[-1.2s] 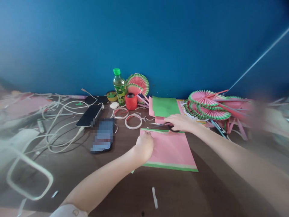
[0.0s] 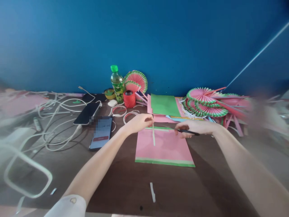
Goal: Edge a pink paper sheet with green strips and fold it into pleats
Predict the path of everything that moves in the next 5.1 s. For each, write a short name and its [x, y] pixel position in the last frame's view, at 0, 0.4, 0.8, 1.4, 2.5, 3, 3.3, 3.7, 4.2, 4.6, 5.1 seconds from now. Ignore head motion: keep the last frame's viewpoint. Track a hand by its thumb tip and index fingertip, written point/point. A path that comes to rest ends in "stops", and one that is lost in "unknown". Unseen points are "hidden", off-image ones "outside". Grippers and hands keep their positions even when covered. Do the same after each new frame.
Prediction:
black-handled scissors: [180, 130] [177, 133] [171, 132] [170, 132] [170, 134] [189, 123] [193, 124] [196, 126] stops
thin pale green paper strip: [154, 133] [154, 133] [155, 133] [155, 132] [156, 132] [132, 132] [130, 136] [127, 134] stops
left hand: [154, 123]/[152, 126] [155, 122]/[152, 126] [155, 123]/[153, 126] [156, 123]/[153, 127] [157, 123]/[154, 127] [133, 127]/[132, 129] [132, 130]/[129, 134] [131, 131]/[127, 132] [134, 122]/[130, 122] [146, 124]/[144, 123] [157, 130]/[162, 129]
right hand: [178, 137]/[177, 137] [175, 142]/[172, 139] [171, 142]/[168, 140] [169, 142]/[167, 140] [170, 143]/[168, 142] [183, 131]/[184, 129] unknown

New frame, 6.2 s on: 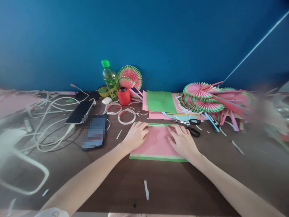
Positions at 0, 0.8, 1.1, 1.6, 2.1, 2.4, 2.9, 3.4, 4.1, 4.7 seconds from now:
white tape roll: [126, 116] [126, 116] [126, 116] [126, 116] [126, 116] [127, 116] [145, 114] [158, 125] [156, 127] [158, 131]
left hand: [147, 133]/[151, 130] [150, 134]/[154, 128] [150, 134]/[154, 128] [149, 133]/[154, 127] [126, 115]/[132, 114] [130, 122]/[131, 122] [143, 117]/[144, 115] [154, 131]/[156, 129] [155, 136]/[162, 121] [158, 144]/[162, 119]
right hand: [168, 136]/[166, 127] [168, 136]/[167, 127] [168, 136]/[166, 127] [171, 135]/[167, 127] [187, 112]/[179, 111] [174, 108]/[167, 109] [169, 112]/[162, 108] [167, 117]/[167, 117] [183, 109]/[176, 107] [166, 122]/[159, 121]

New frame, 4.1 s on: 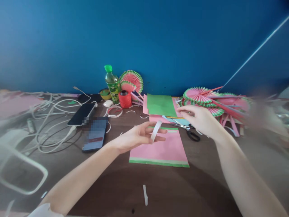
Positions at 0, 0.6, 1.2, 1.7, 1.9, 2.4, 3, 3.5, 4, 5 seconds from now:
white tape roll: [156, 131] [158, 134] [156, 132] [156, 134] [159, 134] [160, 130] [157, 130] [126, 107] [124, 117] [127, 116]
short piece of white tape: hidden hidden hidden hidden hidden hidden hidden [173, 119] [160, 122] [169, 123]
left hand: [155, 140]/[162, 125] [158, 148]/[162, 123] [159, 147]/[162, 120] [158, 147]/[164, 122] [158, 142]/[165, 128] [155, 134]/[163, 128] [152, 130]/[161, 122] [125, 112]/[130, 103] [140, 118]/[142, 119] [161, 126]/[163, 128]
right hand: [183, 113]/[176, 111] [165, 126]/[159, 125] [167, 127]/[160, 123] [164, 125]/[165, 126] [167, 120]/[171, 122] [171, 121]/[175, 124] [172, 137]/[174, 139] [187, 115]/[194, 118] [168, 119]/[173, 119] [174, 127]/[178, 129]

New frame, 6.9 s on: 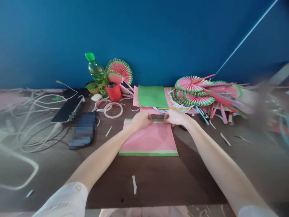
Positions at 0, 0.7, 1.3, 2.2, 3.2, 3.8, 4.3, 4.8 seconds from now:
white tape roll: [113, 110] [113, 110] [113, 110] [113, 110] [113, 110] [114, 108] [147, 121] [148, 116]
left hand: [150, 122]/[151, 124] [150, 121]/[151, 122] [151, 122]/[151, 123] [151, 122]/[150, 123] [136, 114]/[136, 116] [117, 114]/[117, 113] [140, 127]/[143, 126] [144, 127]/[152, 121]
right hand: [166, 123]/[166, 125] [167, 123]/[167, 125] [165, 123]/[168, 124] [163, 122]/[170, 122] [166, 123]/[171, 122] [162, 116]/[167, 121] [156, 118]/[150, 112] [155, 116]/[150, 113]

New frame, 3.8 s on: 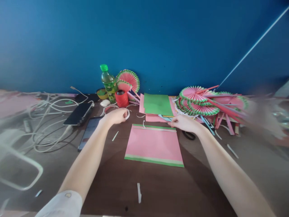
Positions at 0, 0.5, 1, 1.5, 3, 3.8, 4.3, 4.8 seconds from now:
black-handled scissors: [187, 133] [187, 133] [187, 133] [187, 133] [184, 128] [187, 111] [177, 126] [176, 126]
white tape roll: [122, 114] [155, 128] [156, 123] [153, 122] [150, 113] [147, 115] [149, 121] [153, 122]
left hand: [125, 120]/[126, 119] [148, 134]/[151, 132] [153, 134]/[159, 128] [154, 129]/[160, 121] [149, 115]/[149, 116] [147, 116]/[146, 115] [151, 120]/[150, 122] [153, 123]/[154, 123]
right hand: [168, 123]/[173, 128] [163, 126]/[157, 120] [162, 123]/[157, 120] [160, 123]/[155, 122] [192, 127]/[184, 124] [190, 108]/[181, 112] [182, 130]/[174, 129] [182, 130]/[173, 129]

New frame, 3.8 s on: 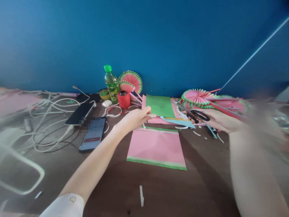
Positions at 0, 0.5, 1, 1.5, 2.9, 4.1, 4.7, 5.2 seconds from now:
black-handled scissors: [191, 113] [182, 128] [180, 129] stops
white tape roll: [150, 116] [153, 123] [157, 124] stops
left hand: [151, 117]/[150, 116] [155, 122]/[153, 123] [157, 125]/[158, 125] [157, 124]/[158, 123] [159, 125]/[160, 123] stops
right hand: [195, 110]/[185, 114] [187, 132]/[178, 131] [186, 133]/[177, 131] [185, 130]/[176, 130] stops

